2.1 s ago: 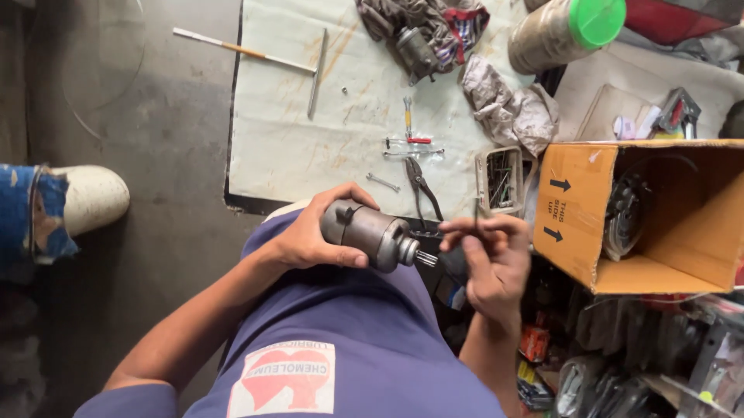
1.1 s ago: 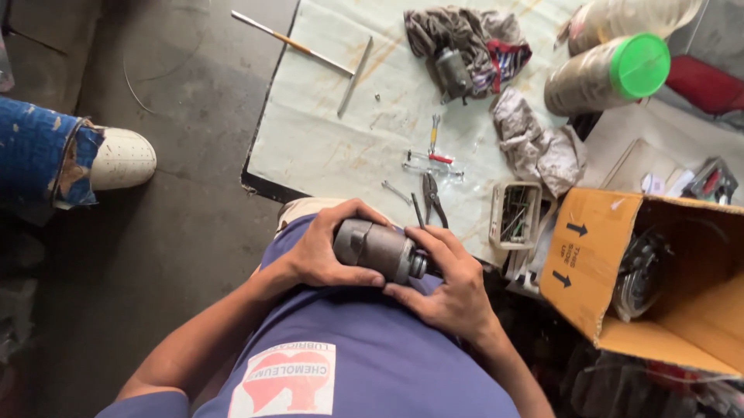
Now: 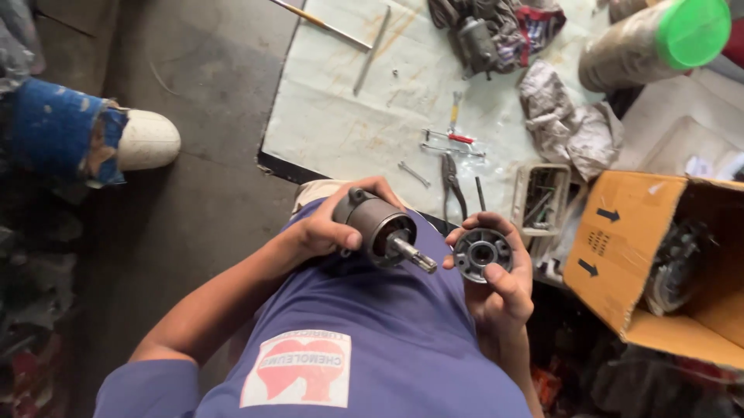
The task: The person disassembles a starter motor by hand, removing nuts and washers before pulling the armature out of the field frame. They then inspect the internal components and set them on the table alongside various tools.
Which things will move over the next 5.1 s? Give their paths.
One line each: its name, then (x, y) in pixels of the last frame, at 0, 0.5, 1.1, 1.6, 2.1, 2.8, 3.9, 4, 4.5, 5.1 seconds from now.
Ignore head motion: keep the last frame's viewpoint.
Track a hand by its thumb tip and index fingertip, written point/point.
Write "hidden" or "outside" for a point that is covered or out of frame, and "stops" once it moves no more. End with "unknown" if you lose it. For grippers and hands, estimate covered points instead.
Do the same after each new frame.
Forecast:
starter motor body with splined shaft: (377, 226) (370, 240) (374, 232) (393, 244) (406, 280) (376, 217) (361, 227) (356, 225) (342, 220) (326, 200)
round metal motor end cap: (482, 254) (469, 241) (457, 236) (461, 256) (456, 248) (450, 236) (435, 239) (435, 244) (421, 249) (403, 233)
long dark through bolt: (480, 197) (466, 185) (461, 186) (457, 197) (465, 232) hidden (451, 187) (454, 193) (437, 192) (429, 184)
left hand: (361, 248)/(395, 209) (327, 247)/(398, 228) (342, 246)/(397, 217) (392, 282)/(405, 210) (396, 327)/(415, 228) (354, 237)/(399, 199) (334, 235)/(382, 210) (332, 236)/(381, 211) (333, 240)/(371, 207) (325, 228)/(346, 190)
right hand: (495, 272)/(478, 216) (499, 250)/(470, 203) (482, 245)/(466, 185) (423, 303)/(447, 218) (417, 295)/(446, 246) (461, 255)/(451, 204) (433, 281)/(444, 204) (425, 289)/(450, 208) (419, 284)/(440, 214) (380, 267)/(421, 204)

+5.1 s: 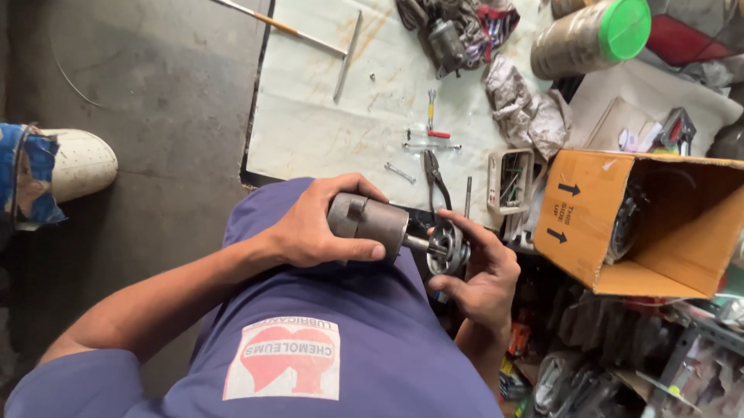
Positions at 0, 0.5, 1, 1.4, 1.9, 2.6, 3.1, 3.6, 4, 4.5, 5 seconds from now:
starter motor body with splined shaft: (369, 226) (369, 226) (371, 229) (371, 230) (375, 230) (383, 235) (383, 239) (367, 228) (366, 230) (368, 224) (379, 230)
round metal motor end cap: (448, 248) (424, 241) (417, 238) (418, 244) (423, 242) (427, 246) (427, 250) (417, 247) (408, 256) (401, 245) (403, 252)
long dark through bolt: (468, 199) (444, 191) (426, 197) (430, 196) (436, 196) (415, 197) (416, 196) (439, 194) (424, 200) (419, 191) (421, 197)
left hand: (378, 258)/(383, 211) (378, 254)/(380, 205) (381, 255)/(378, 205) (382, 258)/(378, 209) (385, 249)/(384, 218) (395, 262)/(381, 217) (394, 268)/(385, 217) (373, 265)/(392, 208) (369, 263)/(390, 215) (363, 237)/(393, 218) (365, 230)/(402, 221)
right hand: (434, 286)/(458, 216) (404, 279)/(427, 207) (382, 277)/(413, 204) (385, 279)/(417, 206) (389, 268)/(417, 224) (411, 280)/(422, 213) (407, 290)/(425, 215) (387, 290)/(430, 212) (379, 287)/(418, 217) (375, 269)/(416, 214) (374, 270)/(420, 219)

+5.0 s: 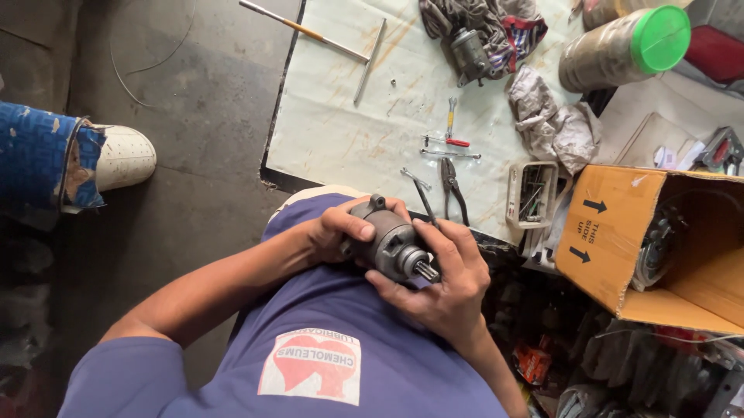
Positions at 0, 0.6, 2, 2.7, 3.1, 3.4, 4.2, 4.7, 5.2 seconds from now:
starter motor body with splined shaft: (381, 232) (399, 242) (406, 245) (406, 249) (405, 251) (407, 251) (418, 254) (408, 246) (416, 240)
round metal motor end cap: (403, 255) (426, 268) (437, 267) (436, 274) (438, 273) (441, 273) (452, 275) (441, 266) (457, 252)
long dark through bolt: (424, 202) (494, 272) (461, 286) (457, 289) (463, 284) (463, 293) (457, 287) (449, 274) (459, 264)
left hand: (367, 231)/(406, 226) (389, 249)/(419, 234) (410, 264)/(420, 237) (411, 276)/(416, 244) (413, 280)/(416, 241) (415, 278)/(417, 239) (424, 285)/(426, 240) (417, 275)/(421, 234) (426, 270)/(422, 223)
right hand: (373, 272)/(422, 223) (521, 294)/(513, 268) (477, 325)/(481, 294) (481, 320)/(483, 294) (478, 312)/(483, 292) (469, 314)/(484, 292) (452, 296)/(473, 270) (454, 279)/(458, 249) (444, 287)/(463, 228)

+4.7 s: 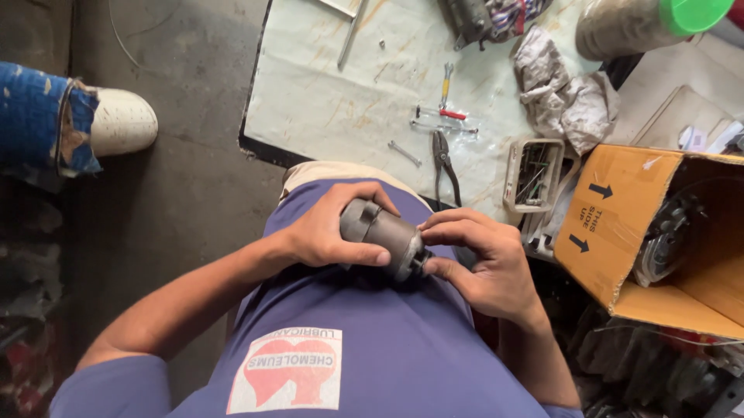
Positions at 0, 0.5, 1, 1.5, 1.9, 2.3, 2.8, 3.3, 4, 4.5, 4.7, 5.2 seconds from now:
starter motor body with splined shaft: (378, 235) (384, 229) (388, 234) (396, 240) (395, 252) (389, 262) (386, 249) (375, 241) (348, 238) (361, 224) (365, 218) (363, 210)
round metal motor end cap: (412, 258) (428, 244) (431, 255) (445, 250) (441, 270) (430, 283) (431, 262) (416, 257) (391, 256) (403, 247) (407, 244) (404, 235)
long dark through bolt: (418, 266) (431, 256) (432, 268) (446, 271) (440, 286) (434, 294) (428, 281) (422, 268) (394, 268) (406, 260) (410, 258) (406, 247)
left hand: (383, 266)/(395, 223) (393, 261)/(395, 211) (395, 270)/(404, 221) (407, 277)/(412, 214) (401, 284)/(409, 227) (395, 301)/(410, 245) (396, 279)/(399, 224) (384, 271)/(390, 221) (359, 269)/(368, 216) (365, 257)/(382, 203) (366, 253)/(388, 201) (364, 246)/(383, 198)
right hand: (425, 272)/(429, 240) (412, 280)/(434, 218) (411, 286)/(435, 226) (414, 282)/(449, 216) (438, 297)/(442, 234) (437, 307)/(435, 261) (418, 299)/(434, 242) (395, 291)/(427, 245) (394, 269)/(403, 263) (399, 257)/(415, 249) (404, 261)/(427, 248) (401, 250)/(420, 240)

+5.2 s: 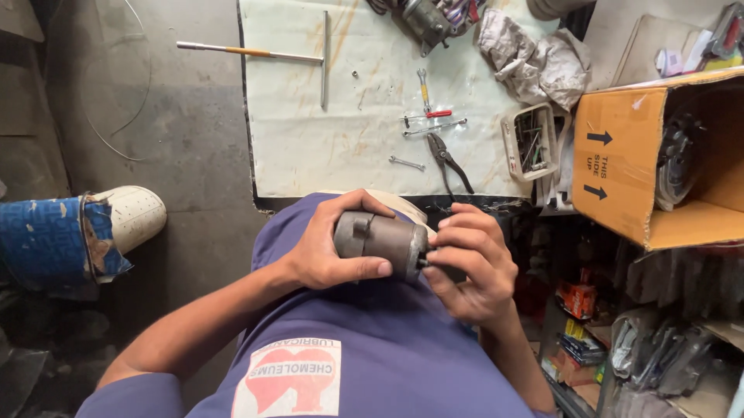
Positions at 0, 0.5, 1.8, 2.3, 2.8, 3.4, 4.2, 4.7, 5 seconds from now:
starter motor body with splined shaft: (374, 240) (366, 232) (366, 233) (372, 230) (375, 227) (365, 204) (391, 172) (409, 191) (410, 214)
round metal motor end cap: (418, 251) (409, 243) (411, 239) (415, 236) (417, 237) (402, 208) (406, 143) (423, 160) (430, 186)
long dark through bolt: (423, 262) (414, 251) (415, 248) (420, 247) (423, 245) (399, 201) (395, 128) (417, 141) (426, 167)
long dark through bolt: (444, 43) (444, 43) (444, 43) (444, 43) (444, 43) (444, 43) (433, 60) (525, 145) (501, 203)
left hand: (386, 273)/(388, 223) (378, 261)/(380, 215) (380, 259)/(375, 208) (387, 249)/(381, 208) (388, 253)/(385, 208) (364, 208)/(381, 189) (362, 157)/(400, 157) (382, 164)/(438, 190) (385, 185)/(439, 209)
right hand: (419, 267)/(434, 253) (411, 252)/(425, 240) (395, 267)/(408, 205) (399, 268)/(413, 203) (414, 255)/(429, 239) (457, 147)/(457, 134) (432, 68)/(440, 65) (539, 129)/(550, 117) (506, 178)/(521, 167)

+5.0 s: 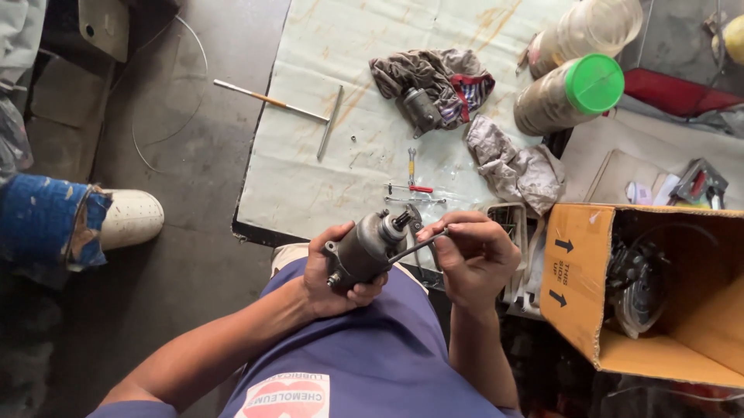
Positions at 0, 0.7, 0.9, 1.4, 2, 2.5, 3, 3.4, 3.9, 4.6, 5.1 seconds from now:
starter motor body with splined shaft: (359, 252) (337, 252) (333, 245) (389, 231) (407, 287) (400, 276) (391, 289) (400, 271) (404, 270) (396, 258) (381, 261)
round metal motor end cap: (384, 232) (358, 231) (353, 224) (396, 205) (381, 272) (364, 274) (354, 292) (370, 270) (372, 268) (361, 245) (348, 254)
long dark through bolt: (416, 247) (361, 246) (355, 238) (402, 211) (376, 268) (357, 271) (348, 298) (367, 269) (368, 271) (356, 249) hidden
left hand: (345, 221)/(386, 255) (325, 222)/(363, 252) (323, 217)/(360, 249) (357, 227)/(360, 248) (363, 274)/(372, 256) (350, 278)/(349, 266) (345, 312)/(343, 295) (357, 270)/(357, 263) (360, 280)/(358, 256) (362, 272)/(348, 234) (358, 284)/(340, 243)
right hand: (439, 236)/(451, 228) (365, 259)/(365, 246) (357, 269)/(354, 239) (365, 269)/(375, 213) (413, 317)/(393, 255) (414, 295)/(403, 248) (403, 312)/(389, 263) (419, 286)/(401, 242) (422, 286)/(404, 239) (410, 278)/(405, 228) (383, 286)/(387, 236)

